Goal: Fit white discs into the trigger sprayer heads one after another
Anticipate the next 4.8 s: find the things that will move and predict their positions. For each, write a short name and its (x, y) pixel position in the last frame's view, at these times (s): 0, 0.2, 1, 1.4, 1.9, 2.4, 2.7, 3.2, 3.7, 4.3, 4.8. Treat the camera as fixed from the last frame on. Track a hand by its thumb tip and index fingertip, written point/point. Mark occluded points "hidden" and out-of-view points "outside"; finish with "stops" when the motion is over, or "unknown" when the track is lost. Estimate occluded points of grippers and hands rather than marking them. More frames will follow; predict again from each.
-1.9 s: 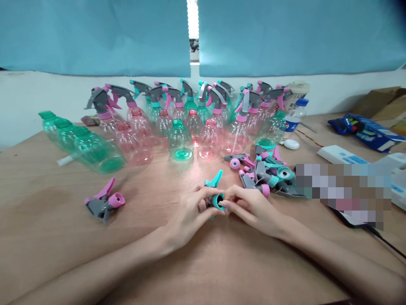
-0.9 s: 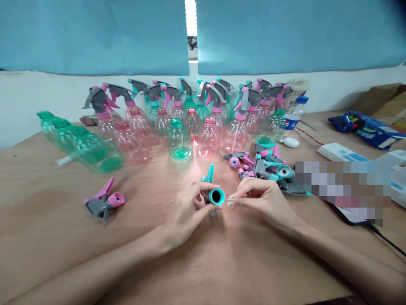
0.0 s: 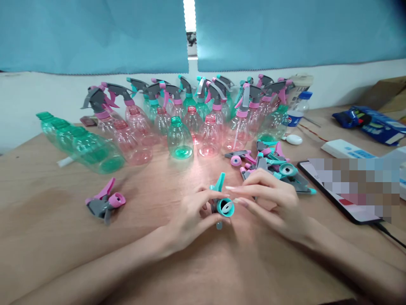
teal and grey sprayer head: (221, 202) (221, 201) (220, 205) (218, 204) (217, 203) (220, 202) (220, 203) (221, 195) (237, 174) (258, 160) (251, 166)
small white disc: (227, 207) (226, 206) (226, 209) (225, 209) (225, 208) (224, 208) (223, 207) (222, 200) (237, 177) hidden hidden
pile of sprayer heads: (273, 165) (273, 165) (273, 165) (273, 165) (273, 165) (273, 165) (273, 165) (273, 165) (273, 165) (273, 165) (283, 171)
left hand: (229, 218)/(229, 199) (230, 218)/(228, 199) (232, 223)/(230, 205) (230, 220)/(227, 204) (227, 214)/(223, 204) (230, 218)/(226, 200) (228, 217)/(227, 200) (221, 207)/(225, 193) (238, 183)/(247, 174) (250, 179)/(263, 167) (251, 178)/(248, 159)
right hand: (242, 200)/(229, 194) (239, 207)/(231, 206) (235, 215)/(230, 210) (230, 211)/(228, 209) (227, 211)/(226, 209) (234, 214)/(227, 212) (231, 218)/(225, 212) (238, 200)/(233, 195) (236, 207)/(235, 208) (255, 186)/(253, 188) (268, 142)/(261, 149)

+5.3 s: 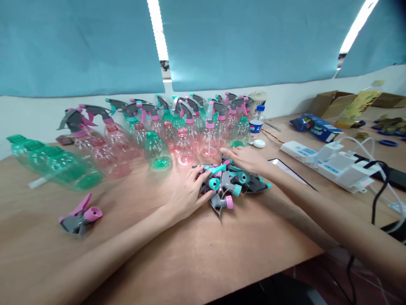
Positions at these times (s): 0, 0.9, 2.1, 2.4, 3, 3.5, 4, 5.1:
pink and grey sprayer head: (79, 219) (79, 219) (181, 201) (179, 200) (182, 202) (183, 202) (186, 202) (175, 192)
small white disc: hidden hidden (188, 202) (186, 202) (189, 205) (189, 206) (191, 206) (196, 198)
pile of sprayer heads: (235, 180) (232, 186) (217, 178) stops
left hand: (213, 191)/(213, 173) (180, 209)/(182, 190) (191, 210)/(192, 198) (192, 210)/(190, 199) (190, 212)/(192, 200) (192, 212)/(195, 202) (192, 214)/(196, 203) (184, 201)/(184, 192)
right hand: (222, 154)/(224, 162) (206, 171)/(212, 170) (196, 197)/(193, 195) (187, 221)/(190, 204) (188, 216)/(189, 203) (193, 205)/(192, 205) (195, 202)/(192, 205) (201, 197)/(201, 201)

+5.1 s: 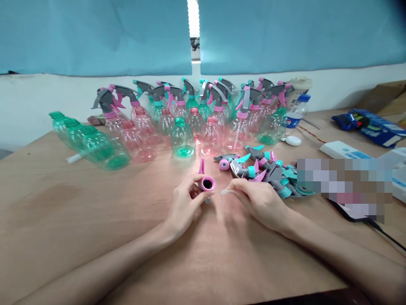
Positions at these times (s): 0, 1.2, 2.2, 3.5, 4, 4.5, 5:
pink and grey sprayer head: (205, 182) (203, 181) (212, 189) (215, 194) stops
small white disc: (225, 191) (237, 230) (223, 198) (219, 198) (218, 197) hidden hidden
left hand: (212, 193)/(211, 183) (212, 189)/(207, 180) (217, 200)/(217, 187) (219, 207)/(223, 193) (218, 205)/(224, 191) (218, 204)/(227, 190) (218, 203)/(227, 189)
right hand: (232, 191)/(229, 195) (238, 228)/(241, 229) (226, 199)/(225, 202) (228, 199)/(224, 198) (224, 201)/(221, 196) (226, 200)/(222, 202) (223, 201)/(222, 206)

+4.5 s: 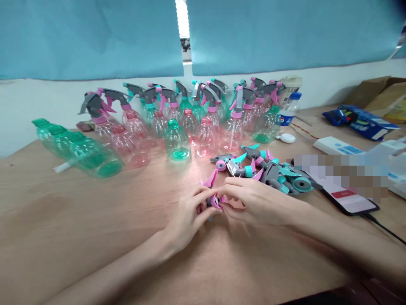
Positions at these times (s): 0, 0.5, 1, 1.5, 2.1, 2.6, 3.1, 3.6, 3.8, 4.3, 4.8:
pink and grey sprayer head: (213, 197) (212, 196) (213, 197) (212, 196) (211, 196) (215, 199) (221, 205) (255, 159) (254, 163) hidden hidden
pink and grey sprayer head: (262, 193) (262, 193) (262, 193) (262, 193) (262, 193) (262, 193) (262, 193) (262, 193) (262, 193) (269, 201) (260, 208)
left hand: (217, 208)/(225, 193) (216, 207)/(225, 191) (218, 208)/(224, 195) (219, 206)/(223, 191) (216, 207)/(220, 195) (220, 210)/(223, 196) (221, 214)/(232, 199) (249, 159)/(261, 154) (245, 160)/(262, 158) (283, 204)/(259, 192) (265, 217)/(259, 209)
right hand: (224, 203)/(221, 205) (222, 204)/(221, 210) (226, 203)/(227, 204) (219, 199)/(219, 200) (218, 202)/(218, 201) (227, 206)/(225, 210) (286, 199)/(279, 175) (389, 196)/(368, 179) (364, 207)/(345, 195) (298, 196)/(289, 188) (282, 192)/(278, 184)

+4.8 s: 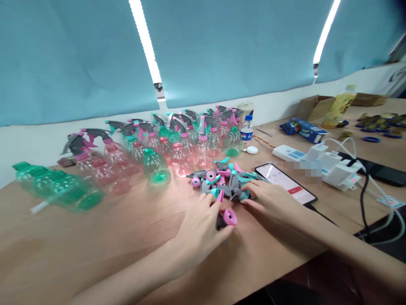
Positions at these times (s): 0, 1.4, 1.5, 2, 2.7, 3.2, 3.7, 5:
pink and grey sprayer head: (225, 217) (176, 214) (175, 214) (177, 217) (178, 218) (179, 221) (175, 213) (170, 208)
small white disc: hidden (178, 217) (176, 217) (179, 220) (181, 221) (181, 225) (183, 232) (185, 237)
left hand: (230, 225)/(225, 218) (181, 224)/(181, 214) (180, 223)/(180, 215) (181, 225)/(179, 217) (182, 226)/(180, 219) (184, 227)/(183, 224) (178, 221)/(178, 216) (175, 215)/(171, 211)
right hand: (245, 200)/(243, 193) (183, 225)/(185, 213) (184, 225)/(186, 214) (187, 229)/(179, 219) (187, 229)/(181, 220) (188, 222)/(186, 226) (186, 225)/(187, 230) (183, 244)/(189, 234)

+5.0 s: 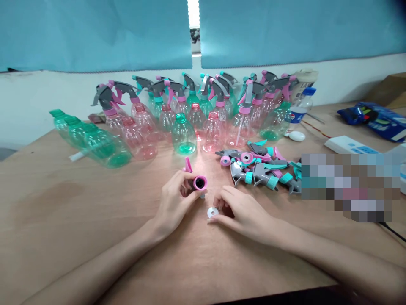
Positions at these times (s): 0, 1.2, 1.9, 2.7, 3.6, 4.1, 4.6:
pink and grey sprayer head: (197, 180) (209, 192) (214, 200) stops
small white disc: (213, 213) (218, 192) (217, 204) (218, 202) (217, 203) (216, 200) hidden
left hand: (203, 189)/(199, 184) (212, 202)/(216, 188) (212, 211)/(219, 195) (213, 209)/(220, 195) (213, 209)/(221, 198) (212, 205)/(219, 195) (216, 207)/(219, 195)
right hand: (211, 219)/(217, 210) (226, 194)/(220, 191) (227, 203)/(216, 201) (228, 209)/(223, 205) (226, 206)/(220, 201) (224, 204)/(225, 206) (219, 218)/(217, 204)

